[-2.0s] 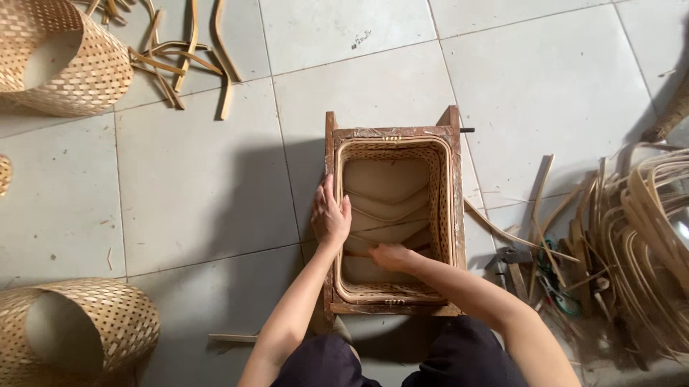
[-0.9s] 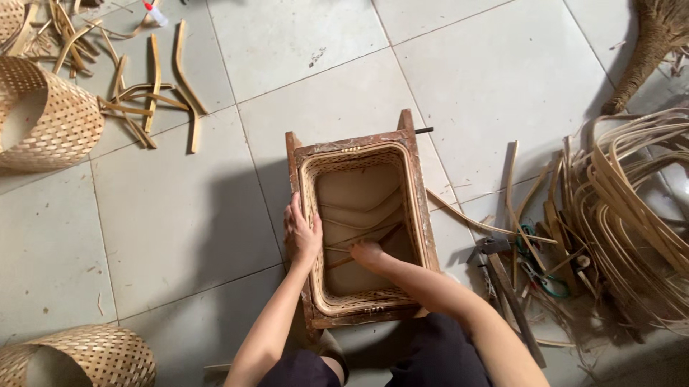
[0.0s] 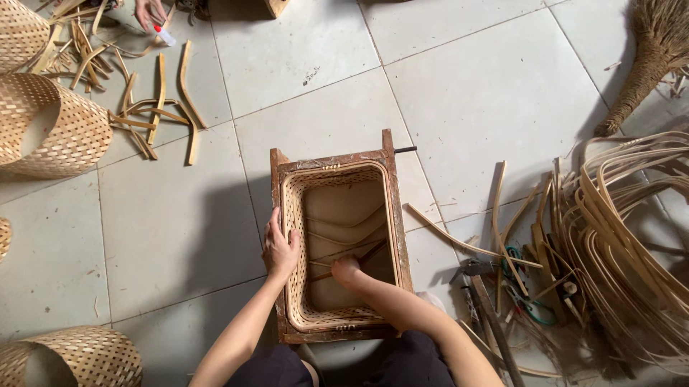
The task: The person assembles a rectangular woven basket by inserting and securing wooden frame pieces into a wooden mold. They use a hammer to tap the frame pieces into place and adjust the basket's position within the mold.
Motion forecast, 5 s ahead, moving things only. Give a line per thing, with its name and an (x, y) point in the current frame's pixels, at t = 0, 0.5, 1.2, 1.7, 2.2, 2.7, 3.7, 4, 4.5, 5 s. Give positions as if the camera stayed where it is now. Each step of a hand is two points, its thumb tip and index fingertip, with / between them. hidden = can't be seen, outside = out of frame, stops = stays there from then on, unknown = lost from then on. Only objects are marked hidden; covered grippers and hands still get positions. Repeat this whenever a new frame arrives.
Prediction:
bunch of short bamboo strips: (347, 252) (347, 254) (348, 247) (349, 226) (356, 232) (357, 215) (450, 222) (462, 249) stops
left hand: (295, 230)/(274, 209) (293, 228)/(272, 207) (293, 225)/(271, 202) (291, 219)/(270, 197) (296, 222)/(275, 199) (297, 219)/(275, 196) (381, 302)/(361, 297) (404, 341)/(372, 330) (402, 344)/(385, 315) (409, 342)/(384, 323)
right hand: (342, 277)/(342, 266) (341, 273)/(342, 264) (343, 275)/(345, 273) (349, 232)/(346, 223) (345, 237)/(341, 228) (355, 231)/(351, 221) (440, 228)/(447, 227) (442, 245)/(446, 229) (383, 291)/(389, 281) (381, 289)/(385, 282)

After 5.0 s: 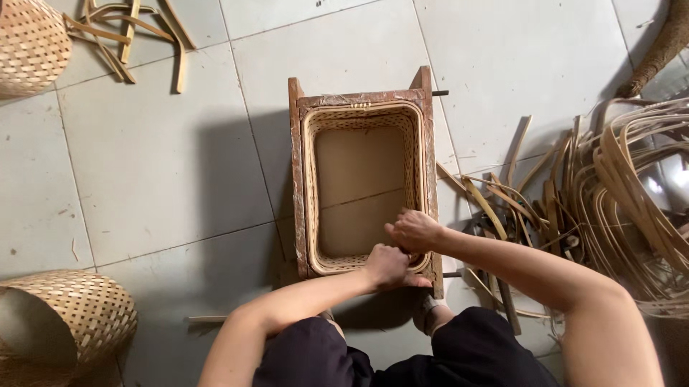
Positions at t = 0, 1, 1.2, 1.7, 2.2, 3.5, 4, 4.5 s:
wooden mold frame: (365, 187) (365, 187) (365, 187) (365, 187) (365, 187) (347, 192) stops
rectangular woven basket: (365, 188) (365, 188) (365, 188) (365, 188) (365, 188) (346, 192) stops
rectangular bamboo hoop: (365, 188) (359, 181) (356, 183) (359, 185) (345, 183) (496, 111) stops
metal socket wrench: hidden hidden hidden hidden hidden (462, 258) (472, 276) (442, 274)
left hand: (426, 288)/(397, 269) (357, 202)/(347, 196) (346, 194)/(317, 181) (352, 193)/(332, 181) (326, 228)/(329, 213) (310, 288)/(308, 273) (309, 285)/(301, 266) (311, 288)/(311, 274)
right hand: (396, 236)/(401, 230) (405, 246)/(398, 236) (412, 257)/(416, 256) (410, 259)/(425, 257) (362, 265)/(348, 252) (467, 266)/(468, 246) (460, 283)/(453, 262) (434, 294)/(427, 289)

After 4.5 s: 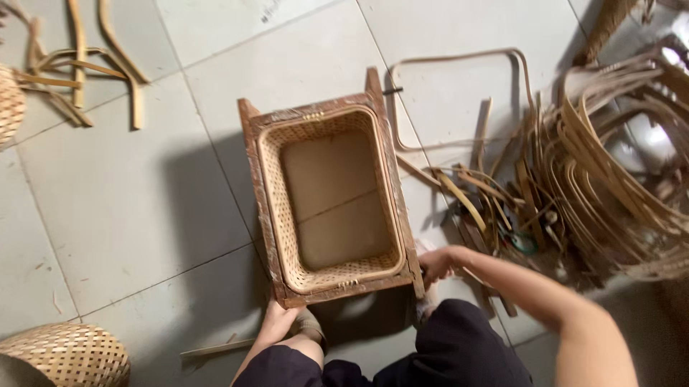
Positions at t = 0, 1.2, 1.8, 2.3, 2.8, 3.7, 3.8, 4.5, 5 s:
wooden mold frame: (331, 198) (310, 177) (317, 201) (322, 201) (323, 215) (323, 210) (317, 210) (309, 212) (308, 209)
rectangular woven basket: (331, 199) (310, 178) (316, 204) (321, 204) (323, 219) (323, 213) (317, 213) (309, 214) (307, 212)
metal socket wrench: (431, 269) (429, 254) (407, 86) (375, 90) (384, 93) (397, 96) (390, 95) (384, 92) (392, 81)
left hand: (302, 303)/(301, 289) (294, 305)/(295, 292) (241, 111)/(243, 119) (246, 115)/(245, 116) (249, 123)/(243, 117) (248, 116)/(235, 111) (247, 118)/(235, 113) (238, 121)/(229, 115) (241, 112)/(223, 118)
right hand: (425, 289)/(419, 286) (419, 253)/(416, 245) (390, 91)/(398, 89) (374, 100)/(380, 98) (369, 116)/(374, 111) (371, 94)/(374, 95) (365, 89)/(368, 87) (372, 134)/(369, 109) (372, 74)/(371, 71)

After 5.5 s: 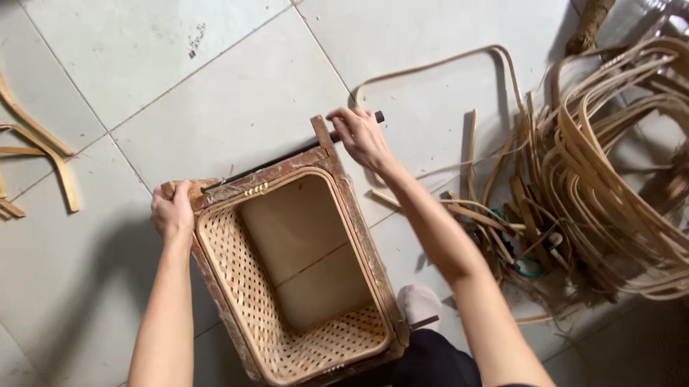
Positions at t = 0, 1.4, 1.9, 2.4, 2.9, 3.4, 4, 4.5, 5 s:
wooden mold frame: (294, 273) (288, 268) (295, 270) (302, 267) (305, 263) (306, 255) (280, 222) (267, 221) (242, 185)
rectangular woven basket: (294, 275) (288, 270) (295, 272) (302, 270) (305, 264) (306, 256) (282, 222) (267, 221) (242, 185)
metal socket wrench: (358, 126) (355, 121) (359, 122) (238, 120) (267, 136) (446, 247) (450, 300) (423, 283) (427, 261)
left hand: (185, 182)/(172, 188) (181, 180)/(160, 181) (187, 182)/(166, 187) (184, 186)/(183, 184) (191, 179)/(192, 175) (257, 346)/(262, 320) (293, 370)/(284, 366) (282, 361)/(275, 352) (268, 326)/(262, 322)
right hand: (335, 118)/(330, 115) (331, 115)/(327, 108) (334, 122)/(329, 109) (254, 128)/(248, 122) (262, 140)/(256, 134) (433, 244)/(420, 232) (442, 313)/(428, 295) (415, 291)/(415, 284) (416, 283)/(404, 267)

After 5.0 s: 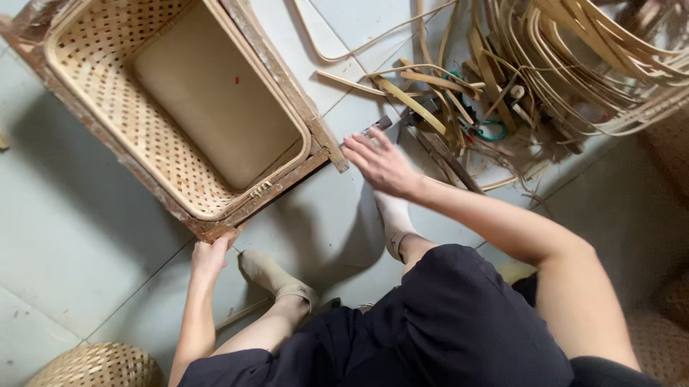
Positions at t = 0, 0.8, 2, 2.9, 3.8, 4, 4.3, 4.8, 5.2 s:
wooden mold frame: (178, 91) (189, 100) (184, 100) (182, 104) (181, 101) (183, 96) (184, 100) (180, 78) (190, 90)
rectangular woven basket: (178, 91) (189, 100) (186, 100) (183, 104) (181, 101) (183, 96) (184, 100) (180, 78) (191, 91)
metal socket wrench: (368, 133) (358, 147) (368, 145) (354, 154) (361, 148) (363, 148) (358, 149) (359, 135) (361, 151)
left hand: (231, 234)/(228, 234) (226, 228)/(220, 234) (229, 238)/(232, 238) (227, 236)/(226, 242) (219, 233)/(222, 227) (221, 231)/(224, 227) (223, 231)/(224, 228) (214, 217)/(218, 216) (221, 225)/(222, 227)
right hand: (362, 160)/(344, 142) (353, 160)/(339, 146) (349, 149)/(349, 148) (351, 162)/(353, 161) (341, 149)/(339, 146) (346, 157)/(340, 149) (354, 193)/(345, 191) (344, 146)/(341, 141) (356, 181)/(346, 169)

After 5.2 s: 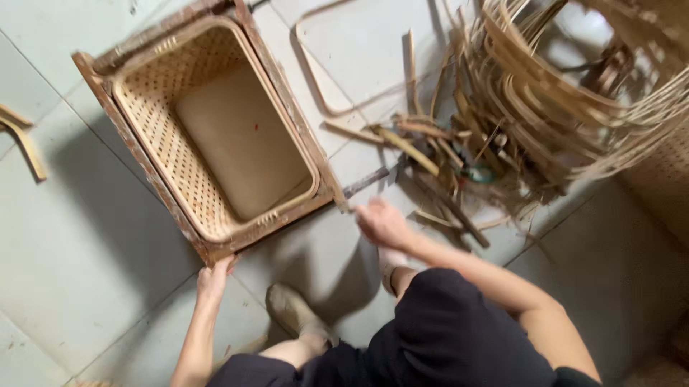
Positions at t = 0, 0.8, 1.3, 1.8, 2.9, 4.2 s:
wooden mold frame: (213, 127) (201, 109) (212, 129) (214, 132) (214, 132) (226, 128)
rectangular woven basket: (214, 128) (202, 109) (212, 129) (214, 132) (214, 132) (226, 126)
metal socket wrench: (366, 182) (371, 167) (374, 184) (376, 181) (395, 173) (353, 104)
left hand: (229, 252)/(229, 255) (224, 254)/(220, 253) (231, 256)/(225, 252) (233, 258)/(225, 256) (234, 256)/(225, 252) (252, 257)/(244, 244)
right hand: (361, 210)/(352, 198) (350, 178)/(349, 172) (347, 182)/(347, 175) (351, 177)/(345, 162) (389, 173)/(381, 171) (352, 192)/(349, 154)

